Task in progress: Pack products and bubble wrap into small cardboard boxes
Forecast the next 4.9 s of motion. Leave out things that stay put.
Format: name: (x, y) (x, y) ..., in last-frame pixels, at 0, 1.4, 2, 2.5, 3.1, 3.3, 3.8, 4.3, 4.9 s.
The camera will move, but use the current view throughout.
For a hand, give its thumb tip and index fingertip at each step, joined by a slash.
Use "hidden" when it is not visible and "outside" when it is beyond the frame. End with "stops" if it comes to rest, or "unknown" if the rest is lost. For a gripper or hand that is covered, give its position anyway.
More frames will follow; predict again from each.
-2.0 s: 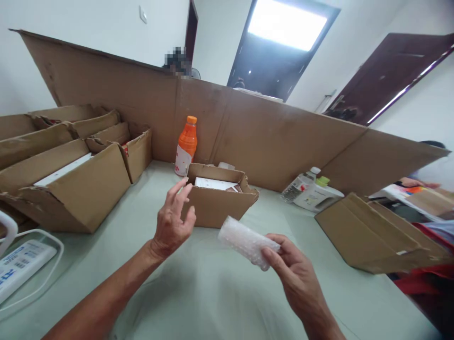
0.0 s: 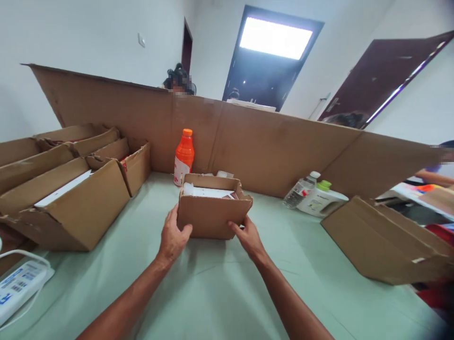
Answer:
small cardboard box with white products: (211, 210) (146, 172) stops
small cardboard box with purple-and-white products: (379, 243) (379, 243) (379, 243) (379, 243) (379, 243) (379, 243) (379, 243) (366, 257) (340, 283)
left hand: (187, 222)/(182, 203) (158, 207)/(150, 196) (152, 202)/(147, 191) (150, 210)/(151, 202) (170, 249)/(169, 239) (182, 246)/(177, 236) (233, 277)/(233, 256) (235, 281)/(234, 258) (230, 274)/(231, 260)
right hand: (232, 221)/(235, 214) (155, 202)/(159, 190) (158, 203)/(157, 196) (153, 210)/(155, 201) (230, 272)/(227, 253) (262, 276)/(258, 259) (293, 267)/(289, 255) unknown

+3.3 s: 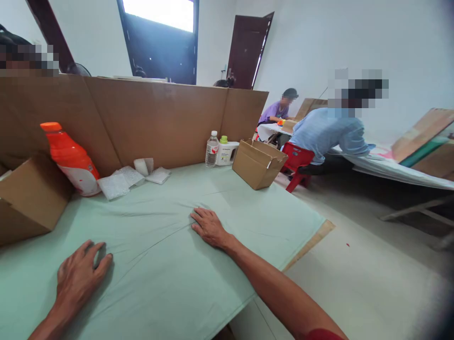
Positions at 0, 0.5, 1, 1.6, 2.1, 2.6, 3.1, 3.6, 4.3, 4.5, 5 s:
small cardboard box with purple-and-white products: (258, 164) (258, 164) (250, 174) (230, 197) (206, 209) (191, 207) (176, 202) (164, 207) (155, 203) stops
left hand: (105, 252)/(101, 246) (168, 243)/(165, 227) (170, 245)/(166, 228) (162, 243)/(162, 231) (150, 239)/(151, 231) (142, 236)/(143, 228) (138, 233)/(141, 226) (120, 231)/(127, 227) (109, 230)/(121, 218) (109, 229)/(121, 217) (98, 226)/(119, 216)
right hand: (190, 227)/(187, 216) (209, 206)/(206, 199) unknown

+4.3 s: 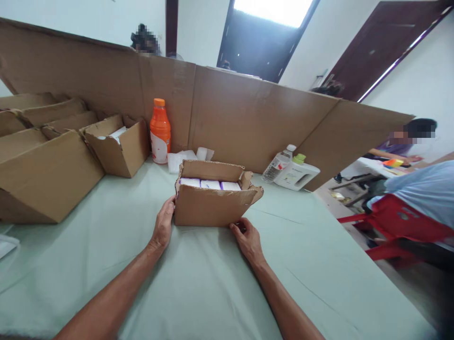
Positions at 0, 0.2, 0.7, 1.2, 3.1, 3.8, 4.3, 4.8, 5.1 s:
long bubble wrap sheet: (178, 161) (178, 161) (178, 161) (178, 161) hidden (172, 280) (194, 263) (194, 262) (202, 257)
left hand: (172, 201)/(179, 195) (172, 200)/(179, 194) (166, 194)/(178, 192) (168, 171)/(165, 169) unknown
right hand: (233, 222)/(233, 221) (233, 225)/(232, 223) (231, 227)/(230, 227) (233, 226)/(233, 225) (233, 224)/(230, 223) (228, 252)/(210, 230) (226, 234)/(225, 234) (227, 235)/(228, 240) (233, 234)/(232, 237)

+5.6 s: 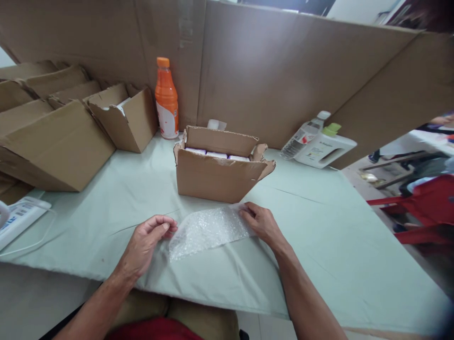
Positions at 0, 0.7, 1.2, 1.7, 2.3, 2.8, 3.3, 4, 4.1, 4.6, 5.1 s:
long bubble wrap sheet: (211, 230) (211, 232) (209, 230) (211, 230) (207, 230) (208, 231) (184, 233) (172, 229) (171, 229) (176, 230) (179, 225)
left hand: (171, 223)/(172, 224) (173, 234)/(179, 226) (170, 228)/(173, 218) (171, 231)/(175, 222) (174, 233)/(180, 225) (171, 231)/(177, 226) (170, 223)/(170, 215) (167, 224)/(166, 210) (168, 226)/(164, 208) (162, 226)/(164, 213) (163, 224)/(165, 217)
right hand: (243, 211)/(243, 216) (243, 211)/(244, 217) (242, 211)/(242, 216) (243, 208)/(241, 208) (233, 213)/(232, 206) (241, 209)/(238, 215) (197, 219)/(199, 226) (172, 217)/(165, 219) (173, 218)/(164, 218) (188, 221)/(187, 210) (192, 216)/(196, 202)

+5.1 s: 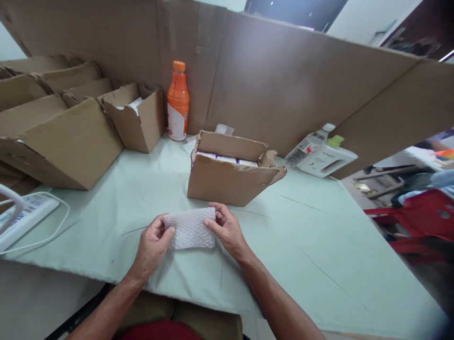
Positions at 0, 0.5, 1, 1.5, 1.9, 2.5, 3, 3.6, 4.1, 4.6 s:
long bubble wrap sheet: (190, 229) (189, 222) (216, 131) (240, 141) (245, 148) (240, 161) (246, 160) (261, 159) stops
left hand: (175, 227)/(175, 220) (173, 219)/(170, 215) (192, 129)/(187, 120) (224, 131)/(223, 131) (228, 144)/(228, 142) (219, 160)/(219, 157) (239, 157)/(231, 161) (200, 148)/(196, 139) (198, 166)/(179, 147) (208, 174)/(198, 164)
right hand: (204, 220)/(207, 206) (216, 211)/(216, 204) (214, 216)/(210, 216) (211, 222)/(205, 223) (212, 223)/(206, 223) (212, 225)/(208, 226) (212, 224)/(208, 225) (214, 222)/(209, 224) (253, 208)/(249, 203) (265, 197)/(283, 184)

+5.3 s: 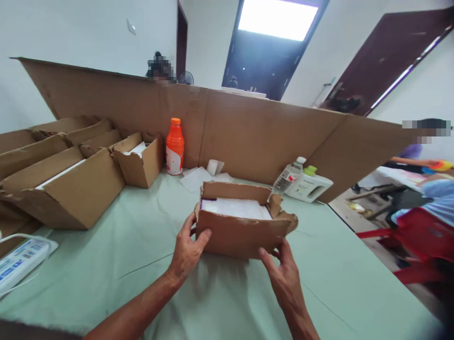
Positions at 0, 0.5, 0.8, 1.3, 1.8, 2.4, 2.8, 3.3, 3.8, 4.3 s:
small cardboard box with purple-and-white products: (238, 225) (157, 217) (123, 205) (103, 192) (99, 195) stops
left hand: (207, 226)/(201, 212) (129, 243)/(116, 228) (118, 243)/(95, 228) (111, 232)/(92, 218) (115, 240)/(97, 228) (114, 249)/(108, 235) (116, 258)/(121, 246) (118, 258)/(123, 248) stops
right hand: (259, 243)/(267, 228) (185, 222)/(191, 203) (154, 206)/(161, 187) (133, 221)/(136, 203) (116, 267)/(118, 245) (149, 267)/(151, 246) (145, 278)/(148, 257) stops

